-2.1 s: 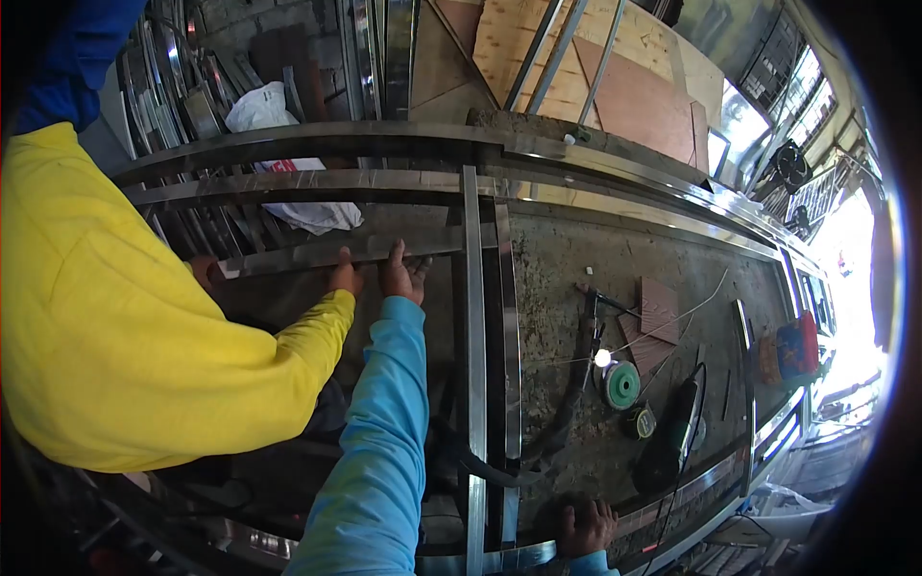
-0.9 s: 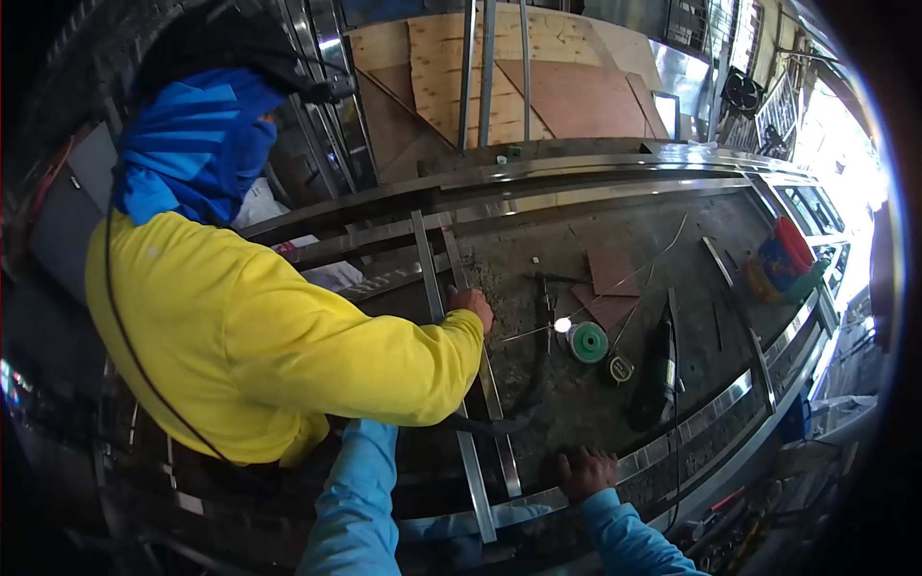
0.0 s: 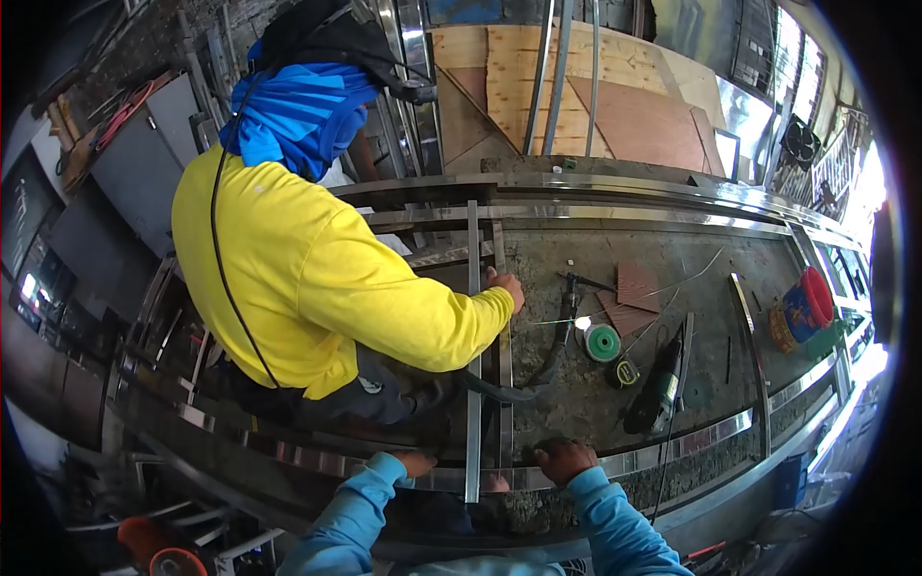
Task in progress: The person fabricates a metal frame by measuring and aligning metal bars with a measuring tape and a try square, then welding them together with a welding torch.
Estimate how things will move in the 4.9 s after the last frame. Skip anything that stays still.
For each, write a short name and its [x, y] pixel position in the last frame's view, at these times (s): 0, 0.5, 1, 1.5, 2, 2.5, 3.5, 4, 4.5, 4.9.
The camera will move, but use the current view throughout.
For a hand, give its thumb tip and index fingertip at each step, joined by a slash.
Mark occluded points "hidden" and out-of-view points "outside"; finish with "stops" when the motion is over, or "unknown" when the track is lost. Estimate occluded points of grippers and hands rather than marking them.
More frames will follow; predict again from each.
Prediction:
left hand: [432, 464]/[429, 461] [429, 464]/[424, 461] [434, 455]/[421, 455] [431, 448]/[422, 447] [428, 447]/[419, 448] [441, 451]/[420, 447] [442, 456]/[426, 452] [440, 450]/[421, 452] [439, 450]/[420, 449] [432, 447]/[418, 443]
right hand: [539, 453]/[543, 447] [542, 451]/[546, 447] [543, 452]/[548, 445] [538, 448]/[547, 448] [539, 450]/[546, 446] [543, 449]/[551, 444] [538, 448]/[548, 447] [534, 454]/[544, 450] [610, 384]/[621, 383] [577, 357]/[589, 354]

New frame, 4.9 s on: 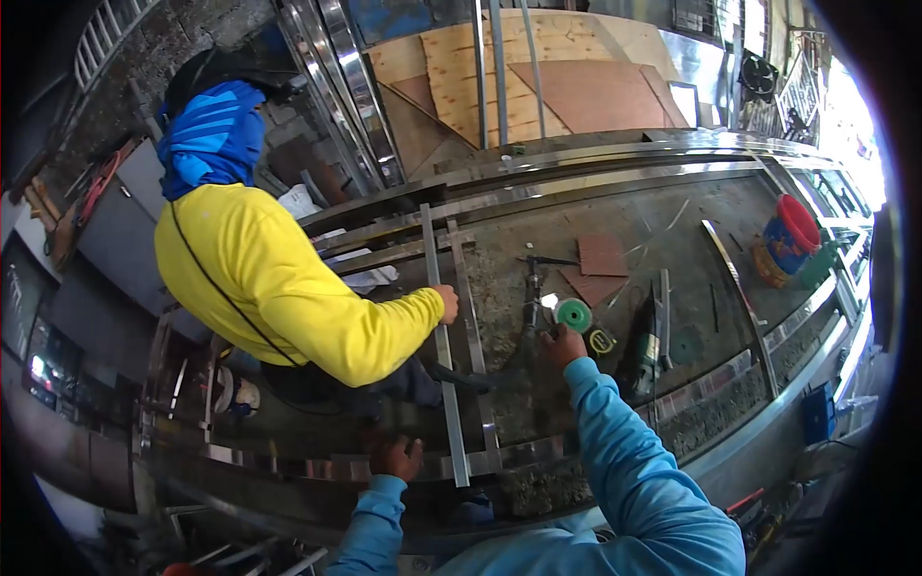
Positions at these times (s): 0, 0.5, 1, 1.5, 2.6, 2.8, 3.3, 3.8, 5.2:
black welding torch: [532, 288] [531, 285] [550, 288] [454, 310] [548, 447] [553, 445] [542, 448] [479, 470] [294, 441]
thin metal filler rod: [622, 255] [622, 255] [622, 255] [622, 255] [622, 255] [615, 278] [577, 286] [316, 481] [104, 436]
left hand: [419, 442]/[407, 441] [419, 474]/[408, 465] [436, 454]/[423, 455] [419, 475]/[408, 471] [533, 340]/[525, 336] [538, 325]/[528, 323] [537, 348]/[532, 353] [337, 483]/[338, 481] [161, 437]/[164, 437]
right hand: [544, 334]/[558, 330] [516, 303]/[536, 300] [530, 312]/[537, 306] [460, 364]/[463, 368] [512, 460]/[510, 459] [510, 464]/[512, 459] [508, 463]/[509, 456] [411, 499]/[415, 483] [285, 464]/[288, 457]

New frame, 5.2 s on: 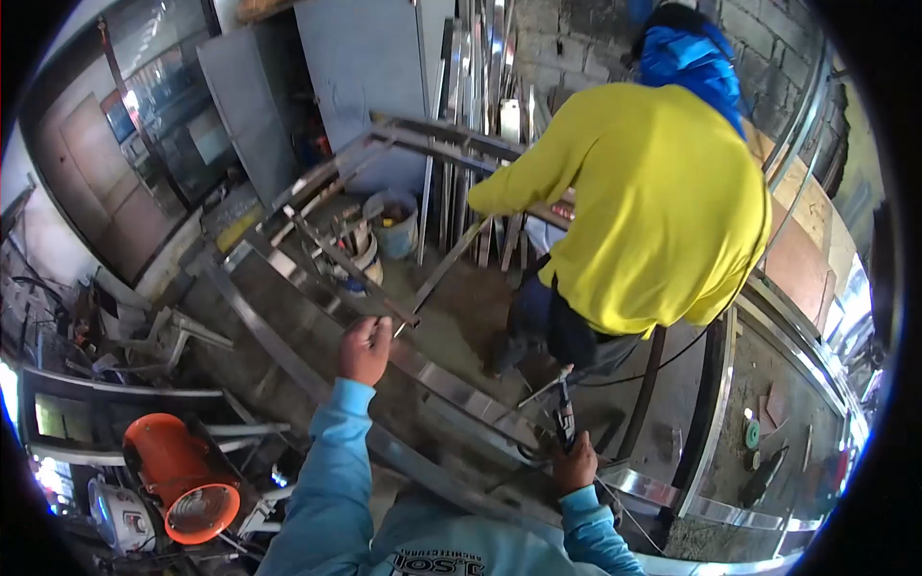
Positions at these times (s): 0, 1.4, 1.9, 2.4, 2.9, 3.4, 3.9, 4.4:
black welding torch: [565, 420] [684, 387] [522, 284] [526, 273] [549, 233] [537, 245] [537, 255] [528, 223]
thin metal filler rod: [402, 328] hidden [319, 362] [440, 289] hidden hidden hidden hidden
right hand: [559, 448]/[574, 443] [671, 423]/[707, 386] [512, 306]/[530, 289] [516, 280]/[527, 282] [540, 236]/[559, 232] [530, 251]/[545, 239] [531, 260]/[546, 246] [522, 226]/[537, 216]

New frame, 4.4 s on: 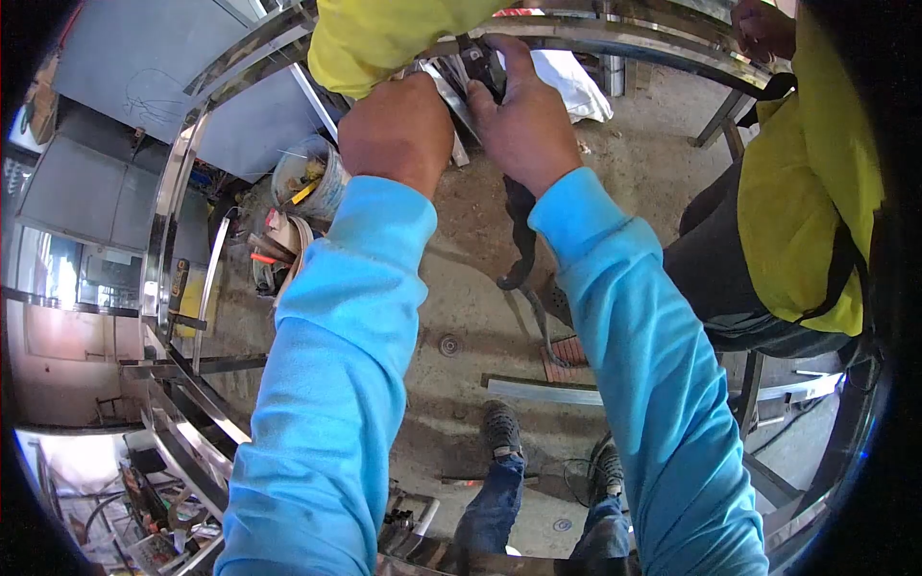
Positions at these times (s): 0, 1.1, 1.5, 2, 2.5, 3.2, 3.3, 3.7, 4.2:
black welding torch: [484, 69] [465, 69] stops
right hand: [473, 86]/[497, 42] [463, 90]/[477, 46] stops

